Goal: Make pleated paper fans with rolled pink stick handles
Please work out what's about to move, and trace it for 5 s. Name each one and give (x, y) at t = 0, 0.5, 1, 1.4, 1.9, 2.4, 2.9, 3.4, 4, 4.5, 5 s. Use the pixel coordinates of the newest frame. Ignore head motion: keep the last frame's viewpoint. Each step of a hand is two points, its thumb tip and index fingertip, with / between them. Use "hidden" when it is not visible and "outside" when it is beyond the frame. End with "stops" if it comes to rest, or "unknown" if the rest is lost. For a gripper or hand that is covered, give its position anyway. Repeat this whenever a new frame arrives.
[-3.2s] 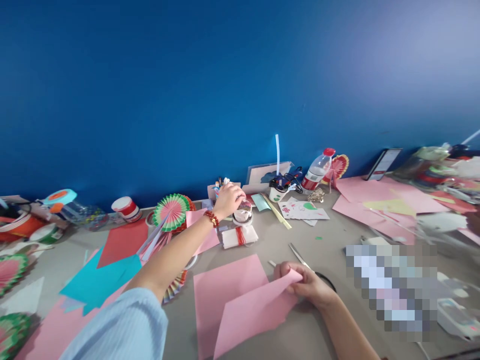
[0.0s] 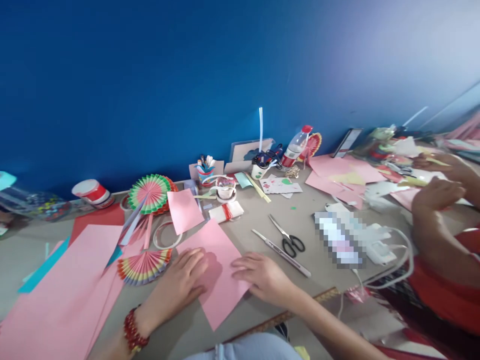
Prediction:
pink paper sheet for folding: (215, 270) (211, 263) (210, 258) stops
left hand: (201, 280)/(210, 262) (188, 293)/(209, 279) (179, 278)/(187, 257) (217, 300)/(219, 266) (217, 302)/(218, 264) (216, 305)/(217, 265) (218, 307)/(217, 263) (218, 306)/(218, 264) (219, 303)/(218, 263) (219, 310)/(218, 265) (217, 321)/(219, 268)
right hand: (247, 283)/(231, 278) (228, 272)/(233, 279) (221, 244)/(224, 248) (221, 241)/(222, 241) (219, 239)/(222, 240) (218, 238)/(222, 241) (224, 237)/(221, 228) (229, 236)/(222, 223) (229, 234)/(223, 221) (229, 238)/(225, 238) (227, 281)/(218, 274)

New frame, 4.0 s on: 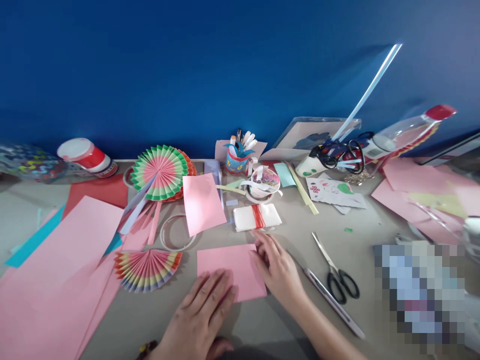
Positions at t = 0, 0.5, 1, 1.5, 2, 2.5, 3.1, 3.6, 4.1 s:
silver craft knife: (328, 297) (328, 297) (328, 297) (328, 297) (328, 297) (312, 278) (286, 262) (280, 271) (286, 283)
left hand: (233, 341)/(238, 289) (231, 342)/(237, 287) (227, 357)/(238, 294) outside/(202, 308) outside/(203, 307) (201, 340)/(214, 306) (244, 291)/(238, 244) (242, 286)/(241, 249) (248, 298)/(256, 266)
right hand: (258, 250)/(252, 232) (258, 259)/(252, 257) (248, 317)/(237, 304) (276, 319)/(260, 302) (280, 320)/(263, 303) (318, 296)/(313, 273) (290, 268)/(272, 254) (287, 278)/(269, 268) (296, 289)/(273, 280)

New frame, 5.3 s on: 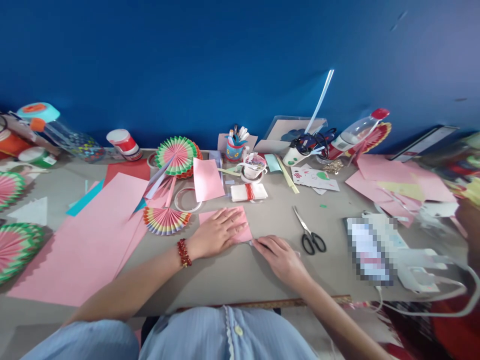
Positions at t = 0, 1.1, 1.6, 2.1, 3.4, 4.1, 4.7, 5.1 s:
pink paper sheet for folding: (227, 226) (227, 228) (226, 228) (228, 235) (228, 235) (229, 235) (226, 233) (227, 242)
small pink paper piece: hidden hidden hidden (230, 215) (214, 189) (204, 178) stops
silver craft knife: (266, 246) (247, 254) (240, 256) (269, 232) (293, 234) stops
left hand: (239, 241)/(249, 224) (234, 230)/(244, 212) (234, 229)/(244, 212) (232, 226)/(243, 215) (196, 181)/(204, 175) (227, 264)/(231, 230) (221, 249)/(225, 240) (212, 250)/(219, 244)
right hand: (270, 251)/(255, 243) (242, 258)/(229, 248) (231, 260)/(222, 252) (272, 241)/(257, 233) (243, 225)/(238, 212) (242, 241)/(238, 222) (247, 245)/(240, 238) (243, 244)/(236, 246)

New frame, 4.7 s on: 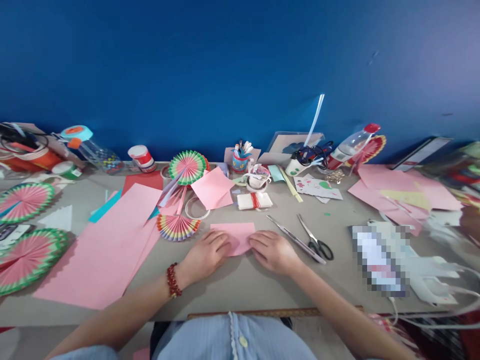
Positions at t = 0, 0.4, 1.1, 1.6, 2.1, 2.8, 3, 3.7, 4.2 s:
pink paper sheet for folding: (233, 239) (234, 248) (229, 248) (228, 249) (231, 248) (231, 249) (231, 249) (231, 248) (231, 252)
left hand: (229, 255)/(233, 246) (221, 255)/(227, 249) (235, 292)/(235, 257) (238, 297)/(235, 257) (238, 298)/(233, 256) (240, 298)/(234, 256) (241, 301)/(234, 258) (216, 305)/(216, 262) (214, 270)/(212, 260)
right hand: (254, 251)/(246, 244) (250, 250)/(243, 252) (246, 243)/(240, 242) (246, 243)/(240, 242) (248, 241)/(245, 233) (249, 240)/(246, 233) (245, 255)/(238, 246) (264, 265)/(253, 251) (263, 257)/(254, 252)

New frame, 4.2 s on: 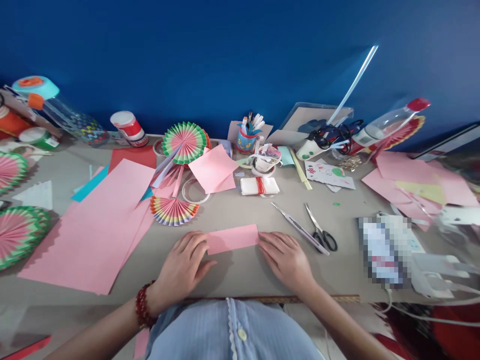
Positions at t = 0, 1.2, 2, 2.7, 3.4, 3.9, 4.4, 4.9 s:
pink paper sheet for folding: (232, 239) (233, 235) (234, 228) stops
left hand: (212, 257)/(211, 246) (213, 248)/(218, 248) (214, 235)/(207, 239) (214, 238)/(206, 242) (213, 236)/(206, 239) (229, 275)/(237, 253) (229, 285)/(236, 253) (229, 289)/(237, 255)
right hand: (265, 246)/(256, 240) (250, 251)/(243, 252) (254, 240)/(251, 244) (254, 238)/(254, 242) stops

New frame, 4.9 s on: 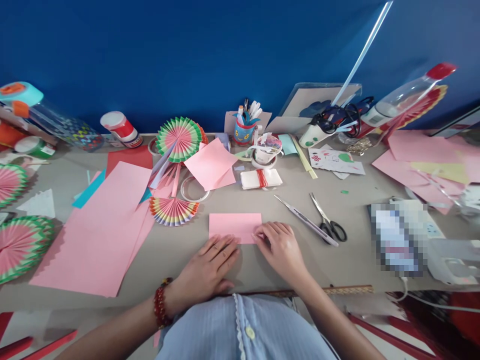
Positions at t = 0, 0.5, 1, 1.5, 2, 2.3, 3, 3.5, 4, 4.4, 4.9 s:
pink paper sheet for folding: (235, 228) (235, 228) (235, 228) (239, 234) (227, 242) (231, 231) (228, 225) (229, 228) (231, 229) (226, 231) (225, 230)
left hand: (234, 286)/(241, 252) (236, 291)/(243, 255) (232, 298)/(241, 254) (212, 282)/(220, 250) (228, 236)/(239, 224) (231, 247)/(226, 235) (215, 237)/(217, 237) (213, 233)/(215, 236) (221, 248)/(227, 237) (234, 282)/(237, 247) (236, 285)/(238, 245)
right hand: (257, 233)/(258, 238) (262, 239)/(254, 233) (272, 255)/(261, 244) (279, 241)/(269, 237) (248, 233)/(240, 231) (246, 238)/(242, 237) (247, 231)/(244, 232) (247, 229)/(250, 235) (244, 230)/(247, 233) stops

